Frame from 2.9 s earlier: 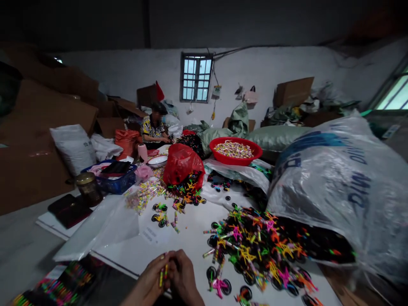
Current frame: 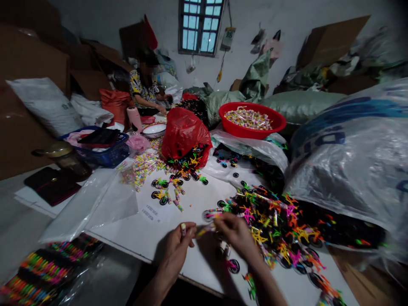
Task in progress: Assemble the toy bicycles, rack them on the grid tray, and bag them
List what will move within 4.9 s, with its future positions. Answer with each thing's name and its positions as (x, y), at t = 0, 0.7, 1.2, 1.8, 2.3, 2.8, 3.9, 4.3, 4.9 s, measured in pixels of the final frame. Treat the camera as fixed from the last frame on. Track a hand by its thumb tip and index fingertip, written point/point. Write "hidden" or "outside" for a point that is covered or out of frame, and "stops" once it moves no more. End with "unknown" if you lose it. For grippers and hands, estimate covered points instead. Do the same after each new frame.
green toy bicycle: (201, 178) (196, 189) (196, 204) (190, 226) (189, 227) hidden hidden hidden hidden
yellow toy bicycle with green wheel: (160, 197) (160, 197) (160, 197) (160, 197) (160, 197) (160, 197) (191, 217) (185, 228) (185, 228)
bunch of candy tubes: (184, 229) (177, 198) (179, 216) (174, 234) (179, 241) (157, 223) hidden hidden (175, 244)
left hand: (189, 227)/(191, 226) (175, 205)/(177, 196) (184, 216)/(185, 214) (188, 231)/(187, 228) (185, 236)/(189, 231) (164, 220)/(163, 219) (180, 224)/(180, 217) (185, 232)/(184, 229) (185, 239)/(184, 235)
right hand: (220, 221)/(219, 229) (203, 191)/(203, 187) (189, 209)/(191, 214) (191, 222)/(195, 231) (185, 225)/(190, 234) (191, 193)/(190, 187) (189, 217)/(190, 225) (189, 226)/(191, 232) (189, 229)/(193, 233)

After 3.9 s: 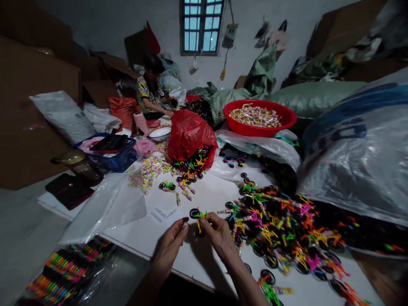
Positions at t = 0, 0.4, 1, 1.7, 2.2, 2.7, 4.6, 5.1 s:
yellow toy bicycle with green wheel: (198, 218) (192, 230) (193, 230) (215, 218) hidden hidden hidden hidden
orange toy bicycle: hidden hidden hidden hidden hidden hidden (202, 190) (190, 208)
bunch of candy tubes: hidden hidden (183, 247) (204, 229) hidden hidden hidden hidden
bunch of candy tubes: hidden hidden hidden hidden hidden hidden (171, 199) (178, 215)
left hand: (187, 226)/(188, 219) (193, 234)/(192, 232) (193, 241)/(192, 237) (195, 229)/(197, 217) (180, 189)/(182, 189) (182, 187)/(182, 185) (176, 195)/(176, 197) (186, 214)/(185, 217)
right hand: (196, 219)/(197, 227) (196, 229)/(199, 235) (196, 231)/(201, 235) (223, 217)/(226, 224) (189, 193)/(185, 193) (190, 197)/(189, 196) (201, 195)/(199, 194) (192, 204)/(194, 213)

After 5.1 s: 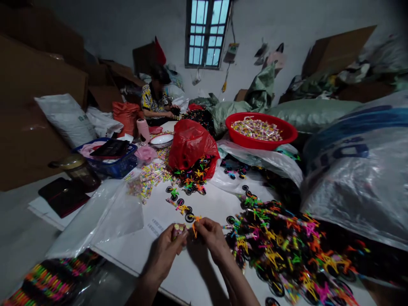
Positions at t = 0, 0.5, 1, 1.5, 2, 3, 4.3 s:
green toy bicycle: (172, 193) (172, 193) (172, 193) (172, 193) (172, 193) (172, 193) (193, 200)
orange toy bicycle: (193, 222) (196, 237) (268, 227) hidden hidden hidden hidden
amber toy bicycle with pink wheel: (184, 207) (184, 207) (184, 207) (189, 203) (181, 237) (220, 219) hidden
bunch of candy tubes: (179, 228) (183, 241) (167, 234) (167, 233) (167, 239) (175, 222) (157, 224)
left hand: (188, 228)/(186, 230) (194, 244)/(188, 249) (179, 234)/(178, 232) (173, 231)/(175, 228) (179, 242)/(176, 247) (177, 221)/(178, 226) (167, 222)/(167, 218)
right hand: (195, 217)/(196, 227) (198, 235)/(200, 242) (260, 215)/(261, 220) (187, 207)/(187, 210) (184, 236)/(187, 245) (228, 226)/(229, 232) (197, 204)/(195, 204)

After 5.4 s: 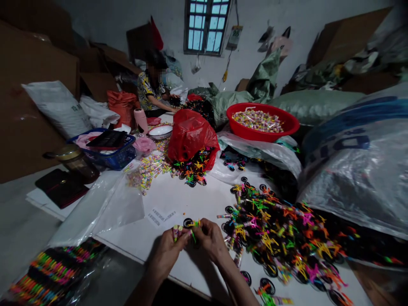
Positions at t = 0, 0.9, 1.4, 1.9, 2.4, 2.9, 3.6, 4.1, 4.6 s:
green toy bicycle: hidden hidden (183, 200) (178, 209) (196, 206) (189, 223) (189, 234) hidden hidden
red-orange toy bicycle: hidden hidden (177, 215) (178, 217) (178, 217) (178, 217) (178, 217) (178, 217) (189, 224)
orange toy bicycle: hidden (179, 187) (170, 191) stops
bunch of candy tubes: hidden (163, 215) (165, 210) (169, 210) (172, 219) (166, 224) (178, 234) (171, 230) (173, 228)
right hand: (191, 224)/(197, 233) (186, 196)/(184, 188) (189, 202)/(187, 194) (191, 216)/(189, 200) (192, 204)/(195, 201) (188, 222)/(189, 227) (189, 229)/(193, 238) (272, 207)/(273, 203) (198, 228)/(197, 219)

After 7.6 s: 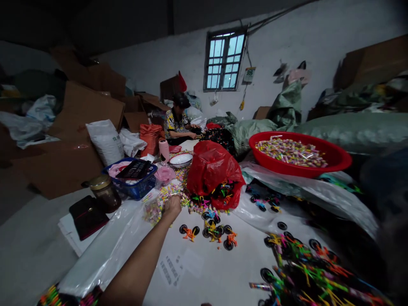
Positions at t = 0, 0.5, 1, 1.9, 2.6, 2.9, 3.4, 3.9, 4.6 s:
orange toy bicycle: (189, 232) (189, 232) (189, 232) (189, 232) (205, 291) (206, 282) (230, 293) outside outside
bunch of candy tubes: hidden hidden (174, 218) (181, 232) (190, 270) (186, 279) (189, 298) outside outside

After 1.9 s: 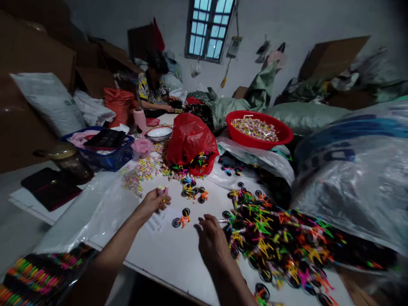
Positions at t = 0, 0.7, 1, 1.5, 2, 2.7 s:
orange toy bicycle: (182, 220) (183, 233) (184, 227) (202, 230) (191, 243) (251, 228)
bunch of candy tubes: (163, 195) (171, 219) (169, 224) (171, 236) (171, 247) (179, 239)
left hand: (168, 195)/(168, 198) (181, 221)/(175, 223) (181, 220)/(176, 227) (182, 234)/(182, 229) (189, 245)/(185, 246) (193, 238)/(191, 232)
right hand: (203, 227)/(198, 229) (189, 227)/(187, 229) (189, 225)/(188, 227) (203, 235)/(204, 242) (195, 237)/(196, 244) (252, 221)/(250, 224)

